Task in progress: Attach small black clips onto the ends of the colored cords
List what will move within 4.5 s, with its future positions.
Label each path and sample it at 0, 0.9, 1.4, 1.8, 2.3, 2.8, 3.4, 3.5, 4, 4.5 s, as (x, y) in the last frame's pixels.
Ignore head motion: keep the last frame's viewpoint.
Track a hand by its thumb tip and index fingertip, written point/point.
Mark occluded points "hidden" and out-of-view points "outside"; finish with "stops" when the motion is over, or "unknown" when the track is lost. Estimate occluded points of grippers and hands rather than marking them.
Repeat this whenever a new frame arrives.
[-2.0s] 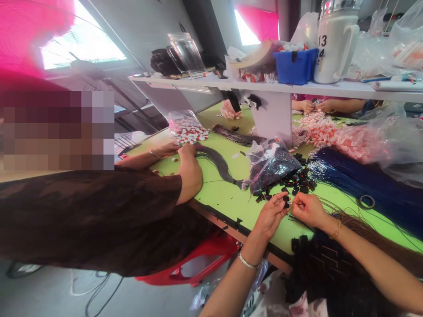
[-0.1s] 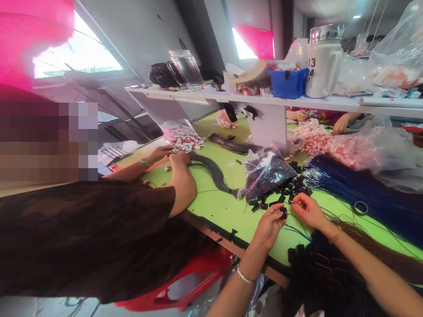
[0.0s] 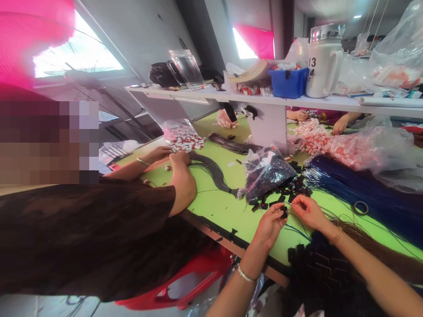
small black clip: (284, 212) (286, 211) (287, 213) (289, 213) (291, 213) (292, 212) stops
left hand: (285, 211)/(283, 205) (288, 212)/(286, 206) (288, 212)/(285, 207) (292, 214)/(289, 208) (293, 213)/(291, 208) (293, 211)/(291, 206) stops
right hand: (293, 206)/(293, 207) (295, 214)/(296, 217) (295, 213)/(294, 218) (304, 201)/(303, 205) (312, 200)/(312, 202) (313, 194)/(313, 196) (302, 207)/(303, 212) (302, 207)/(303, 212) (302, 209)/(304, 215) (302, 211)/(307, 215)

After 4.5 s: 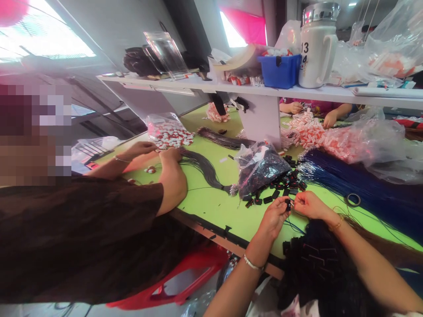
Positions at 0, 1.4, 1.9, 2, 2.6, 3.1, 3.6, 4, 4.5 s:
small black clip: (288, 205) (291, 207) (303, 220) hidden hidden hidden hidden hidden hidden
small black clip: hidden hidden hidden hidden hidden (268, 203) (271, 203) (285, 211) (285, 214)
left hand: (290, 204)/(289, 199) (293, 206)/(290, 202) (311, 223)/(312, 215) (342, 258)/(346, 248) (271, 200)/(274, 198) (271, 206)/(271, 209) (276, 206)/(276, 199) (285, 209)/(286, 205) (287, 212)/(287, 207)
right hand: (297, 205)/(302, 210) (296, 205)/(298, 209) (297, 200)/(298, 204) (293, 207)/(295, 210) (292, 216)/(291, 217) (295, 217)/(294, 219) stops

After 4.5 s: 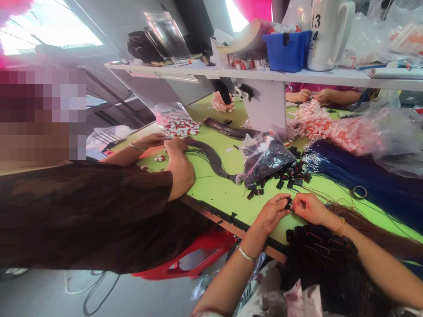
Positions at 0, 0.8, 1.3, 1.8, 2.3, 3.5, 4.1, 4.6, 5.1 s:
right hand: (297, 208)/(297, 211) (297, 196)/(297, 200) (294, 189)/(293, 192) (299, 200)/(299, 203) (299, 205)/(301, 209) (313, 185)/(313, 188) (305, 186)/(305, 189) (303, 202)/(304, 205) (302, 203)/(302, 205)

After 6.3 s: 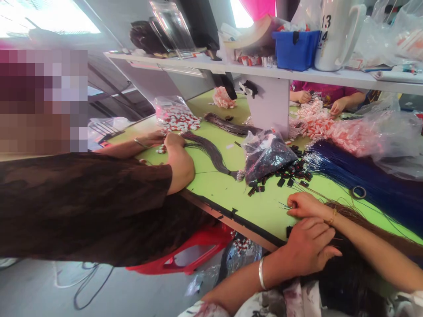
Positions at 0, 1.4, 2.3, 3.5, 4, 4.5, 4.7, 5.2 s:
thin blue cords: (287, 207) (294, 206) (296, 212) stops
left hand: (339, 251)/(339, 238) (285, 200)/(285, 192) (290, 204)/(287, 198) (291, 201)/(287, 194) stops
right hand: (291, 210)/(293, 210) (295, 203)/(295, 206) (293, 205)/(293, 208) (297, 196)/(297, 199) (297, 201)/(299, 205) (296, 202)/(297, 206) (295, 201)/(295, 204) (301, 189)/(298, 190)

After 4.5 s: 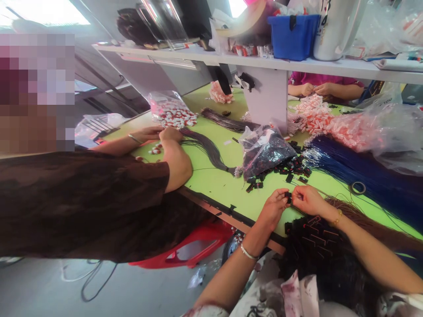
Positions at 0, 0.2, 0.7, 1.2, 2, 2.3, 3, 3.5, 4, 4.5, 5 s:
right hand: (295, 198)/(296, 202) (295, 197)/(295, 201) (300, 185)/(298, 186) (303, 186)/(301, 188) (296, 197)/(298, 201) (312, 182)/(312, 184) (308, 183)/(308, 185) (309, 183)/(309, 184) (311, 182)/(310, 182) (299, 190)/(299, 192) (299, 194)/(301, 196)

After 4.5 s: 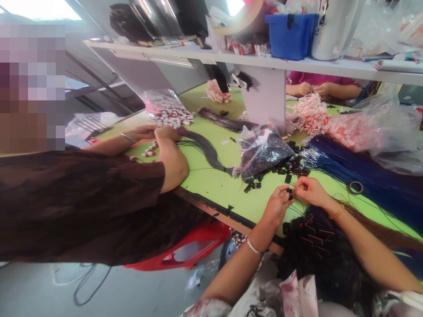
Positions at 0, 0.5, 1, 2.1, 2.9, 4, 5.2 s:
small black clip: hidden hidden hidden hidden (270, 174) (280, 191) (278, 197)
left hand: (292, 193)/(289, 188) (291, 193)/(288, 189) (294, 195)/(290, 190) (298, 191)/(302, 189) (272, 173)/(273, 170) (279, 191)/(280, 185) (280, 196)/(279, 191)
right hand: (297, 190)/(297, 192) (297, 194)/(299, 197) (296, 196)/(298, 197) (286, 203)/(286, 204) (286, 196)/(286, 198) (288, 196)/(288, 198) (295, 188)/(296, 188)

